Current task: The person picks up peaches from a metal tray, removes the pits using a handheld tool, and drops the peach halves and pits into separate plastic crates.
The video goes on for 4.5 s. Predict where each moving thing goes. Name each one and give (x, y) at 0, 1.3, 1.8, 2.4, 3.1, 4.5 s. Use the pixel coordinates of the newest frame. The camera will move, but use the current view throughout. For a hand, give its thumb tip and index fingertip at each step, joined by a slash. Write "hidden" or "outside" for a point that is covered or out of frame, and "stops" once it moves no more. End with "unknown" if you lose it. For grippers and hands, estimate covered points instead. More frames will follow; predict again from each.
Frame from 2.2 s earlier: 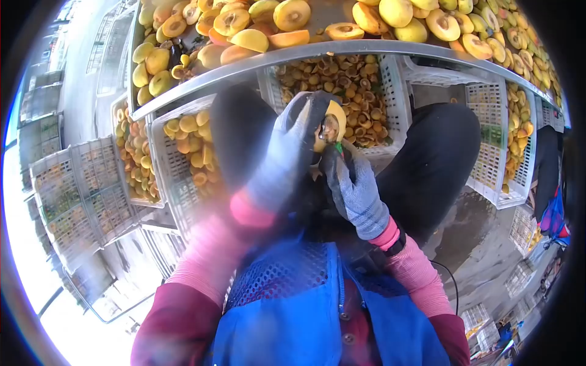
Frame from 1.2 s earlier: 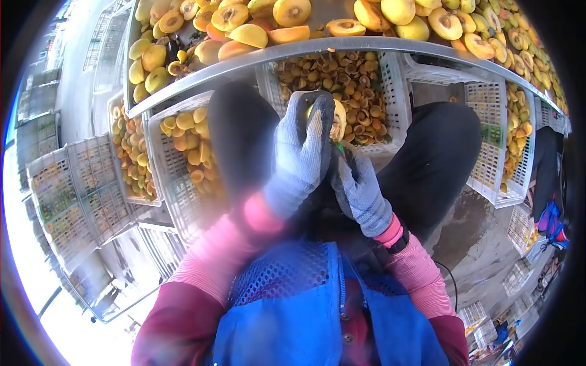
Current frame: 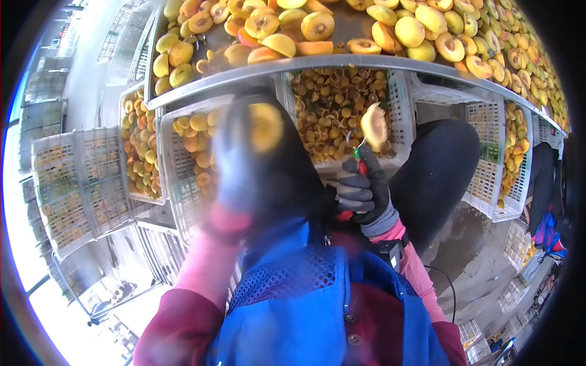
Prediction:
pitting tool with red and green handle: (359, 156) (367, 130) (368, 143) (350, 149) (351, 160) (376, 131)
yellow peach half: (279, 45) (343, 111) (331, 122) (345, 127) (352, 135) hidden
orange peach half: (265, 56) (265, 56) (265, 56) (265, 56) (265, 56) (293, 62)
left hand: (257, 123)/(246, 103) (330, 91)/(338, 88) (330, 118)/(325, 98) (325, 110)/(338, 106) (351, 125)/(357, 120) (303, 46)/(295, 43)
right hand: (364, 150)/(361, 167) (358, 141)/(361, 124) (353, 151)/(356, 132) (343, 165)/(350, 139) (358, 150)/(354, 178) (388, 120)/(366, 153)

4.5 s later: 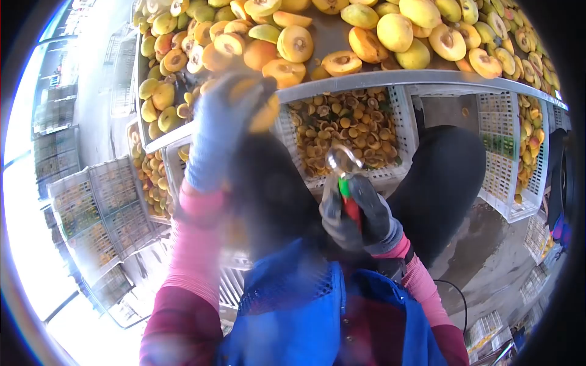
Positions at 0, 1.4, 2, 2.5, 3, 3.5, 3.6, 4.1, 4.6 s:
pitting tool with red and green handle: (344, 186) (314, 223) (319, 199) (196, 330) (214, 338) (304, 163) (289, 174) (308, 197) (314, 211)
orange peach half: (258, 105) (317, 182) hidden hidden hidden hidden hidden hidden hidden
blemished yellow peach half: hidden hidden hidden hidden hidden (247, 140) (263, 161) (294, 177) (313, 178)
left hand: (262, 89)/(256, 82) (306, 168)/(317, 159) (187, 159)/(172, 152) (225, 95)/(213, 76) (243, 95)/(230, 66) (237, 145)/(239, 118) (261, 168)/(255, 134) (279, 171)/(288, 154) (311, 186)/(303, 155)
right hand: (357, 172)/(335, 209) (326, 211)/(306, 239) (321, 193)/(313, 218) (243, 345)/(240, 331) (263, 350)/(234, 330) (298, 179)/(293, 162) (289, 190)/(291, 161) (300, 215)/(302, 193) (310, 212)/(295, 227)

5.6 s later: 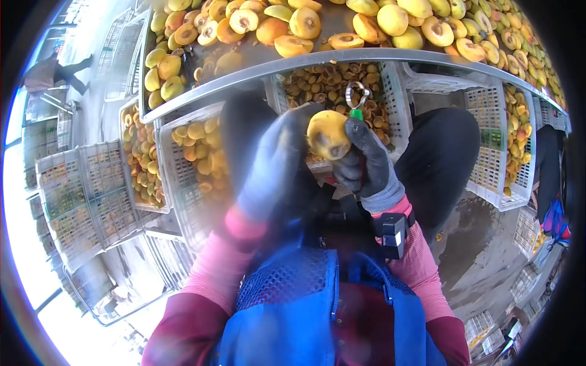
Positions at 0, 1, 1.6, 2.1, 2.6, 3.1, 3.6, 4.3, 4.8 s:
pitting tool with red and green handle: (356, 113) (322, 147) (335, 136) (351, 135) (350, 159) (349, 169) (356, 176) (334, 157) (337, 164)
blemished yellow peach half: (329, 135) (293, 136) (277, 127) (301, 130) (309, 156) (306, 164) (312, 185) (304, 134) (302, 144)
left hand: (312, 136)/(310, 109) (273, 120)/(290, 126) (280, 128)/(279, 119) (286, 169)/(285, 125) (299, 177)/(306, 145) (306, 194)/(297, 152) (303, 222)/(300, 176) (316, 152)/(307, 125) (296, 137)/(314, 133)
right hand: (354, 123)/(348, 141) (337, 157)/(326, 138) (343, 154)/(335, 138) (355, 151)/(345, 130) (359, 171)/(352, 155) (364, 181)/(350, 159) (379, 185)/(350, 168) (343, 169)/(342, 147) (357, 169)/(347, 149)

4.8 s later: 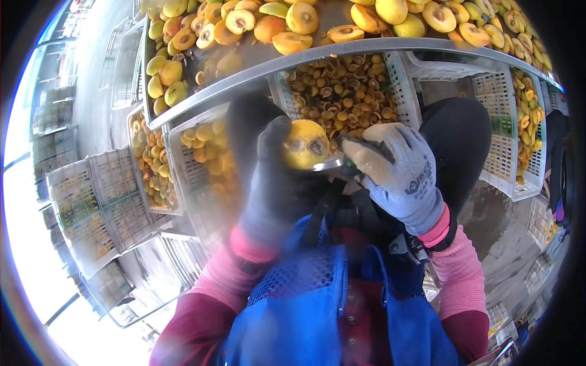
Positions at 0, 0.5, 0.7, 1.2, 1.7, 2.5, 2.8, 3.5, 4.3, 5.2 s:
pitting tool with red and green handle: (341, 163) (341, 160) (339, 147) (330, 143) (352, 121) (330, 162) (331, 150) (361, 122) (367, 98) (338, 143)
blemished yellow peach half: (305, 144) (312, 154) (308, 146) (300, 147) (285, 146) (304, 158) (301, 158) (197, 151) hidden hidden
orange peach half: hidden hidden hidden hidden hidden hidden hidden hidden (265, 47) (330, 115)
left hand: (296, 137)/(317, 131) (296, 127)/(325, 138) (291, 127)/(315, 137) (288, 128)/(311, 136) (272, 136)/(283, 133) (297, 140)/(309, 139) (295, 140)/(306, 136) (203, 150)/(201, 145) (263, 36)/(263, 25) (310, 98)/(320, 94)
right hand: (362, 167)/(350, 147) (366, 166)/(349, 142) (356, 157)/(345, 136) (345, 151)/(338, 133) (360, 133)/(358, 121) (340, 168)/(336, 148) (351, 161)/(336, 136) (368, 134)/(370, 128) (360, 103)/(349, 100) (332, 155)/(337, 131)

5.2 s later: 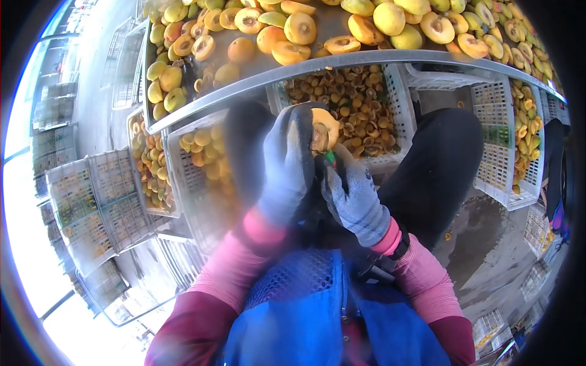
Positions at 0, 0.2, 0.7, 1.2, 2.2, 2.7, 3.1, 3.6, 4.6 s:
pitting tool with red and green handle: (330, 156) (329, 158) (341, 153) (337, 140) (326, 162) (327, 166) (329, 159) (347, 132) (326, 146)
orange peach half: (321, 130) (329, 135) (262, 144) hidden hidden hidden hidden hidden hidden
yellow peach half: (227, 74) (227, 74) (227, 74) (226, 69) (319, 134) (322, 141) (216, 130) hidden hidden
orange peach half: (241, 49) (241, 49) (241, 49) (241, 49) (241, 49) (241, 49) (241, 49) (246, 36) (304, 134)
left hand: (303, 114)/(313, 109) (315, 124)/(319, 111) (247, 129)/(247, 123) (233, 74)/(217, 60) (321, 148)/(306, 111) (307, 123)/(319, 120) (203, 118)/(208, 113) (258, 44)/(244, 36) (305, 136)/(286, 95)
right hand: (323, 168)/(330, 145) (333, 164)/(318, 174) (352, 145)/(351, 171) (343, 133)/(326, 154) (316, 179)/(314, 168) (332, 157)/(333, 186) (337, 148)/(332, 163) (354, 123)/(336, 139) (322, 155)/(327, 147)

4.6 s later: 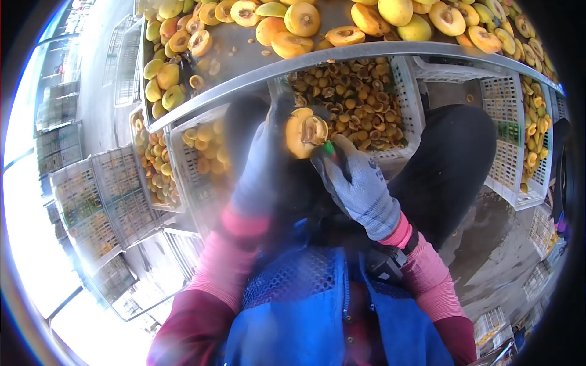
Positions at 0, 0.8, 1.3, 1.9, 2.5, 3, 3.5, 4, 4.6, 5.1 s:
pitting tool with red and green handle: (328, 147) (330, 155) (333, 171) (330, 178) (334, 160) (352, 138) (342, 114) (324, 152) (334, 158) (330, 173)
orange peach half: (305, 133) (314, 134) (319, 147) (325, 149) (208, 135) hidden hidden hidden hidden hidden
large orange peach half: (292, 45) (292, 45) (292, 45) (292, 45) (292, 45) (308, 31) (308, 108) (309, 129) (325, 136) (324, 138)
left hand: (306, 135)/(285, 91) (291, 112)/(313, 115) (303, 132)/(309, 122) (326, 133)/(331, 134) (190, 129)/(199, 118) (312, 39)/(289, 34) (309, 109)/(300, 81) (315, 136)/(289, 97) (309, 132)/(312, 109) (320, 121)/(326, 116)
right hand: (323, 158)/(329, 148) (325, 169)/(334, 157) (326, 186)/(323, 162) (339, 166)/(330, 200) (341, 150)/(335, 164) (355, 137)/(342, 150) (330, 118)/(319, 125) (320, 168)/(324, 144) (326, 171)/(332, 160) (337, 158)/(323, 192)

